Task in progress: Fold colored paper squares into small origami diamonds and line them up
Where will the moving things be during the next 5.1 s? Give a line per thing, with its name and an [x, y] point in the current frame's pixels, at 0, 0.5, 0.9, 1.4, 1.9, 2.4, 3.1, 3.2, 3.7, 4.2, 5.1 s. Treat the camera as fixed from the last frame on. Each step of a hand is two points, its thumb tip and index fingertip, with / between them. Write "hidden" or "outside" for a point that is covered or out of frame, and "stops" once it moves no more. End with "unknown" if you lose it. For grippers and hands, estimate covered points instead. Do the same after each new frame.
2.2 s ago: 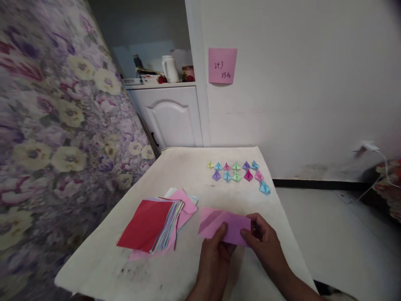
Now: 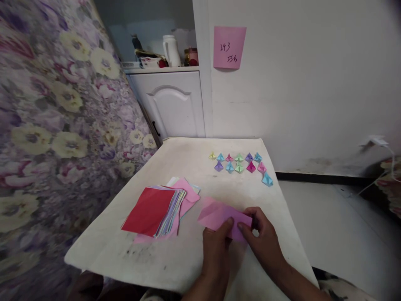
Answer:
pink folded paper sheet: [226, 220] [226, 221] [235, 241] [243, 246] [244, 247] [239, 241] [233, 240] [233, 240] [234, 240] [237, 241] [234, 235]
left hand: [233, 218]/[232, 219] [233, 221]/[232, 220] [240, 281]/[243, 283] [240, 231]/[248, 230] [238, 234]/[242, 231] [230, 237]/[229, 217] [220, 231]/[221, 226] [220, 230]/[222, 225] [223, 236]/[226, 223] [226, 240]/[230, 239] [229, 232]/[227, 224]
right hand: [241, 224]/[243, 217] [241, 226]/[241, 223] [253, 243]/[249, 237] [255, 252]/[250, 250] [259, 256]/[254, 261] [250, 248]/[249, 239] [249, 249]/[242, 234] [249, 249]/[242, 233] [249, 250]/[242, 233] [249, 250]/[242, 233] [239, 244]/[235, 239]

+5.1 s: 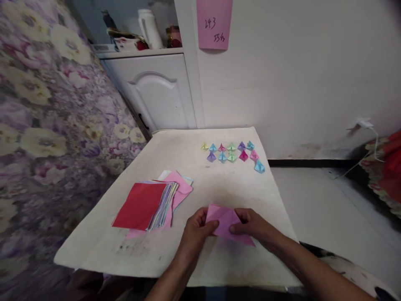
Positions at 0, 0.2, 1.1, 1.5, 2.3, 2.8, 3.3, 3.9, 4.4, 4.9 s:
pink folded paper sheet: [226, 223] [225, 223] [230, 225] [232, 225] [229, 218] [225, 216] stops
left hand: [220, 220]/[219, 214] [217, 216]/[218, 213] [218, 220]/[223, 210] [220, 225]/[221, 206] [222, 224]/[224, 212] [220, 224]/[222, 208] [217, 216]/[212, 203] [212, 212]/[212, 211] [217, 212]/[224, 221] [217, 211]/[225, 219]
right hand: [230, 231]/[227, 226] [230, 228]/[227, 227] [230, 229]/[233, 230] [231, 229]/[236, 229] [229, 220]/[233, 226] [236, 217]/[232, 223] [231, 221]/[232, 221] [230, 221]/[227, 219] [233, 214]/[227, 216] [233, 215]/[226, 217]

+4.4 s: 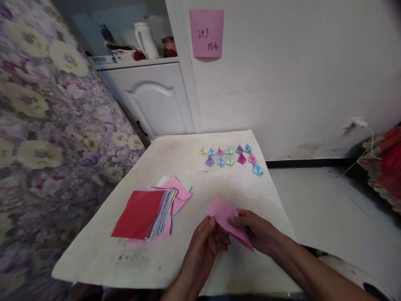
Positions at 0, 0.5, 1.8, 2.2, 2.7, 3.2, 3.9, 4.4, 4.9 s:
pink folded paper sheet: [226, 220] [224, 220] [224, 224] [224, 229] [222, 229] [215, 222] [220, 221] stops
left hand: [215, 219]/[222, 227] [215, 218]/[223, 225] [221, 226]/[221, 230] [219, 223]/[224, 217] [228, 231]/[228, 220] [219, 221]/[220, 217] [230, 228]/[229, 217] [232, 228]/[232, 221] [231, 231]/[230, 220]
right hand: [231, 220]/[225, 222] [231, 221]/[224, 223] [230, 213]/[232, 220] [233, 224]/[230, 223] [231, 224]/[229, 221] [227, 232]/[225, 224] [227, 225]/[231, 224] [227, 220]/[232, 221] [225, 219]/[231, 220]

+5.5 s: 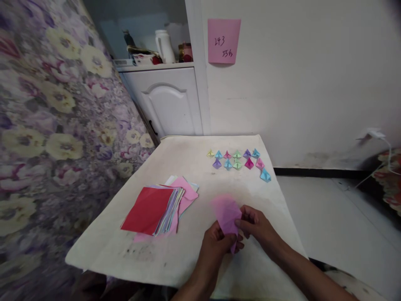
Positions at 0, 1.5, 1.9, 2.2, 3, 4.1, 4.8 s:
pink folded paper sheet: [228, 219] [229, 218] [230, 224] [229, 219] [230, 216] [236, 213] [239, 214]
left hand: [239, 235]/[237, 226] [235, 230]/[237, 222] [234, 231]/[232, 222] [224, 220]/[219, 212] [224, 220]/[222, 214] [227, 227]/[223, 228] [225, 228]/[223, 229]
right hand: [235, 221]/[238, 223] [239, 229]/[236, 221] [240, 217]/[241, 218] [239, 216]/[239, 215] [236, 221]/[241, 224] [236, 222]/[241, 229] [233, 227]/[233, 224]

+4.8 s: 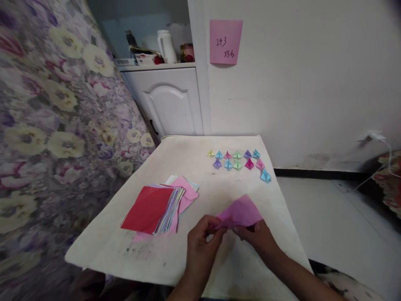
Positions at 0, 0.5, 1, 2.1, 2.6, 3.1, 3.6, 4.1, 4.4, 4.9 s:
pink folded paper sheet: [239, 214] [234, 211] [231, 218] [227, 222] [230, 221] [231, 228] [228, 219] [224, 212] stops
left hand: [225, 228]/[223, 229] [223, 224]/[216, 214] [229, 226]/[228, 230] [229, 230]/[225, 223] [225, 235]/[223, 218] [232, 230]/[231, 228] [224, 217]/[229, 218] [223, 214]/[223, 216] [228, 218]/[228, 219] [216, 212]/[217, 210]
right hand: [233, 227]/[233, 224] [235, 223]/[236, 219] [240, 216]/[239, 218] [235, 230]/[233, 224] [233, 229]/[229, 223] [238, 221]/[234, 212] [241, 214]/[239, 203] [239, 218]/[236, 203] [240, 216]/[239, 209] [239, 218]/[238, 211]

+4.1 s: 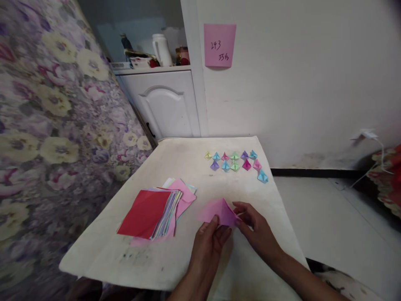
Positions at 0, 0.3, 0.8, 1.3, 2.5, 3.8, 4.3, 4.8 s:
pink folded paper sheet: [221, 214] [222, 214] [222, 216] [224, 221] [226, 226] [242, 249] [243, 248] [240, 244]
left hand: [220, 217]/[220, 218] [225, 221]/[224, 222] [213, 215]/[214, 212] [221, 220]/[219, 212] [219, 220]/[217, 213] [252, 275]/[250, 273] [254, 274]/[254, 266] [251, 262]/[253, 265]
right hand: [236, 220]/[233, 205] [237, 218]/[236, 211] [235, 220]/[235, 213] [237, 217]/[233, 216] [241, 221]/[242, 227] [264, 244]/[254, 236] [272, 253]/[259, 255] [270, 250]/[257, 246]

